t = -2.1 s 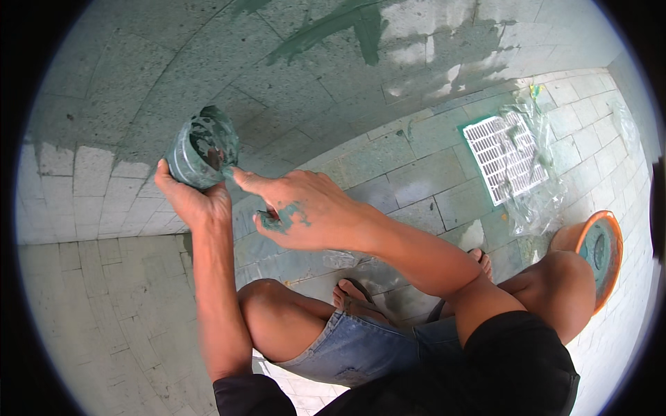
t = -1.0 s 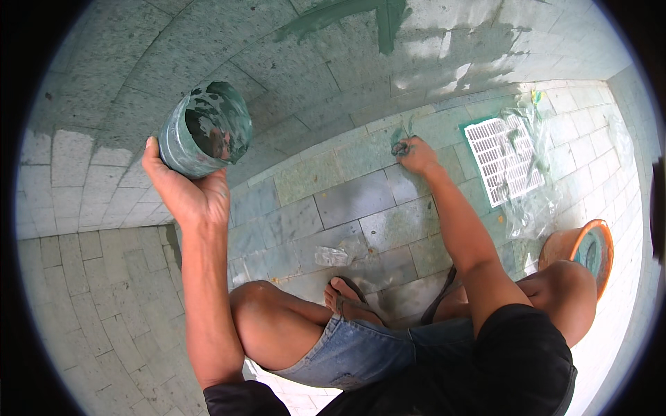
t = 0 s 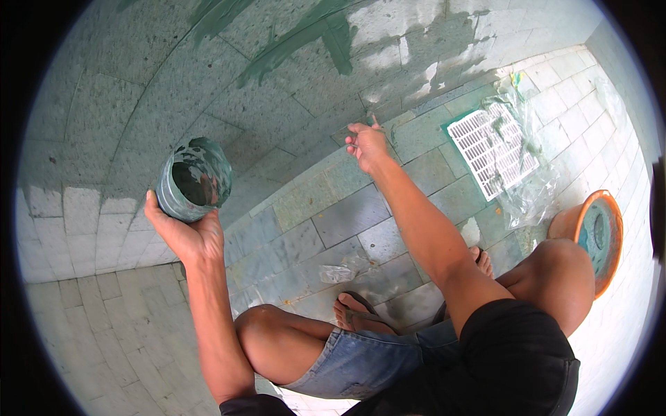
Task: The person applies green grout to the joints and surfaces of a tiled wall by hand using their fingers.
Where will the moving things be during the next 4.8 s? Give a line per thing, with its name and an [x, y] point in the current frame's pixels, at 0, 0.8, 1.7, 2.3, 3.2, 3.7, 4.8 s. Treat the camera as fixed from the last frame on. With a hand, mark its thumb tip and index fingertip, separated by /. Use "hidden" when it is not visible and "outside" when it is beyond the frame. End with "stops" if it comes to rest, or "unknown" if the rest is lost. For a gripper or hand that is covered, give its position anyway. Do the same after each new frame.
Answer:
cut plastic grout cup: [195, 180] [193, 183] [188, 191] [186, 193] stops
left hand: [149, 193]/[169, 171] [147, 193]/[167, 172] [144, 200]/[164, 177] [143, 203]/[163, 180] stops
right hand: [349, 128]/[367, 122] [346, 138]/[373, 121] [352, 151]/[373, 125] [328, 134]/[363, 117] [325, 133]/[355, 111] [343, 128]/[372, 121] [329, 137]/[353, 102]

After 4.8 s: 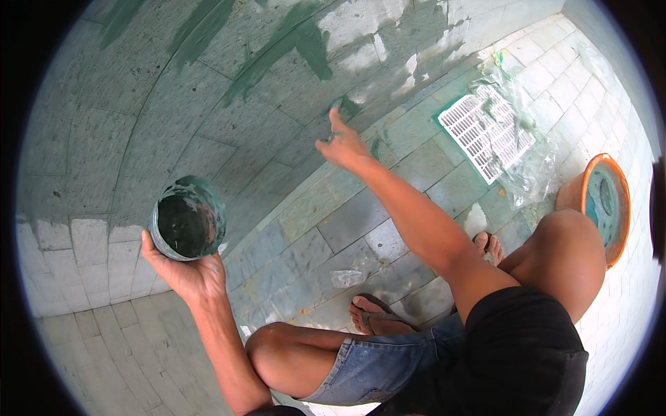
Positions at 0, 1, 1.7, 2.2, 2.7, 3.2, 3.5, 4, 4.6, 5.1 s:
cut plastic grout cup: [188, 218] [201, 225] [202, 219] [204, 212] [194, 221] [195, 224] stops
left hand: [144, 231]/[162, 205] [149, 229]/[176, 204] [155, 225]/[174, 207] [153, 226]/[172, 205] [147, 231]/[167, 208] [149, 232]/[169, 208] stops
right hand: [321, 143]/[339, 106] [277, 258]/[240, 220] [257, 274]/[244, 236] [252, 222]/[234, 205] [331, 135]/[358, 111] [312, 153]/[333, 118] [334, 128]/[359, 98] [312, 156]/[328, 119] [327, 140]/[346, 105] [323, 135]/[348, 109]

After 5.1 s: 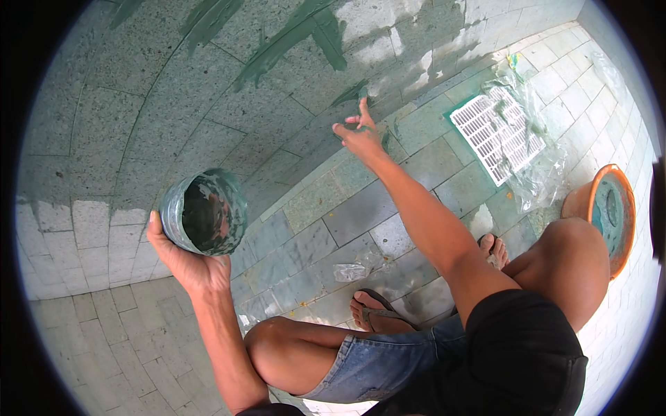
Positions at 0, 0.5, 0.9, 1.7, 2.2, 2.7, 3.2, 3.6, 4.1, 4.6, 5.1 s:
cut plastic grout cup: [204, 212] [203, 217] [199, 225] [200, 227] [201, 226] [203, 229] [199, 233] [199, 233] [208, 220] [210, 225] [204, 230]
left hand: [152, 214]/[177, 189] [150, 219]/[175, 193] [146, 228]/[170, 201] [145, 227]/[172, 201] [147, 225]/[174, 200] [146, 227]/[173, 202] [145, 231]/[173, 204] [144, 232]/[170, 205] [152, 224]/[182, 199] [149, 227]/[181, 188] [147, 233]/[180, 188]
right hand: [334, 126]/[359, 102] [328, 127]/[363, 107] [326, 128]/[359, 97] [324, 135]/[352, 99] [329, 139]/[349, 102] [329, 140]/[350, 102] [324, 137]/[353, 106] [316, 160]/[331, 121] [295, 187]/[297, 154] [263, 283]/[233, 232] [233, 310]/[215, 268]

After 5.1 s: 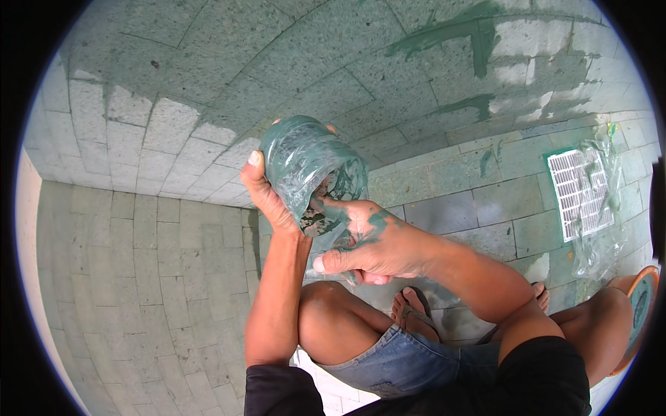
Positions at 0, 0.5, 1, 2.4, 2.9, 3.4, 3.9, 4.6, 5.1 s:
cut plastic grout cup: [313, 173] [309, 160] [277, 177] [286, 180] [284, 183] stops
left hand: [249, 153]/[299, 123] [238, 150]/[280, 127] [220, 169]/[260, 142] [226, 162]/[271, 130] [225, 164]/[270, 134] stops
right hand: [319, 262]/[306, 214] [359, 220]/[340, 173] [440, 135]/[474, 116] [428, 145]/[456, 121] [426, 145]/[453, 119] [420, 153]/[443, 119] [429, 141]/[454, 113] [447, 132]/[474, 110] [425, 144]/[454, 120]

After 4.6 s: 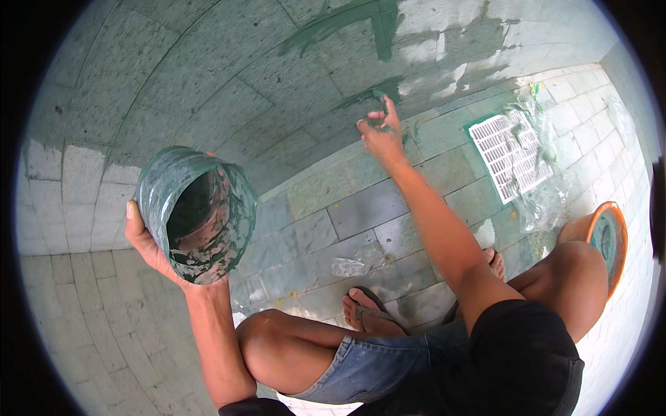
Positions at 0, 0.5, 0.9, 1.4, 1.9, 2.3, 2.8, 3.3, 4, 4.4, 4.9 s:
cut plastic grout cup: [196, 214] [194, 218] [195, 220] [195, 219] [192, 223] [195, 220] [194, 218] [192, 222] [196, 216] [231, 177] [228, 181]
left hand: [129, 205]/[167, 163] [129, 211]/[167, 168] [127, 212]/[166, 167] [127, 212]/[166, 167] [126, 214]/[166, 169] [130, 210]/[169, 165] [128, 210]/[170, 164] [127, 213]/[167, 168] [137, 202]/[177, 165] [166, 164]/[208, 147] [179, 159]/[206, 150]
right hand: [358, 124]/[384, 97] [337, 141]/[364, 110] [331, 143]/[358, 108] [359, 128]/[386, 93] [351, 131]/[378, 98] [338, 153]/[349, 116] [340, 142]/[357, 106] [332, 152]/[349, 114] [323, 167]/[329, 129] [297, 236]/[253, 180] [287, 237]/[292, 241]

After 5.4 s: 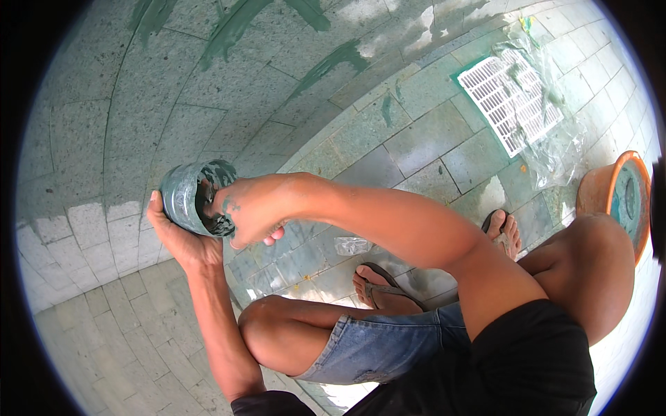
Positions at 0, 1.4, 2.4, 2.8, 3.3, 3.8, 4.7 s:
cut plastic grout cup: [199, 198] [210, 186] [201, 197] [188, 198] [193, 204] [200, 198] [199, 208]
left hand: [153, 196]/[177, 177] [158, 185]/[186, 164] [148, 201]/[175, 173] [140, 210]/[165, 178] [142, 214]/[168, 182] [145, 203]/[173, 173] [144, 212]/[169, 183]
right hand: [241, 245]/[226, 223] [261, 204]/[246, 189] [250, 261]/[229, 225] [294, 128]/[299, 98] [304, 119]/[331, 76] [311, 121]/[330, 82] [299, 129]/[322, 92]

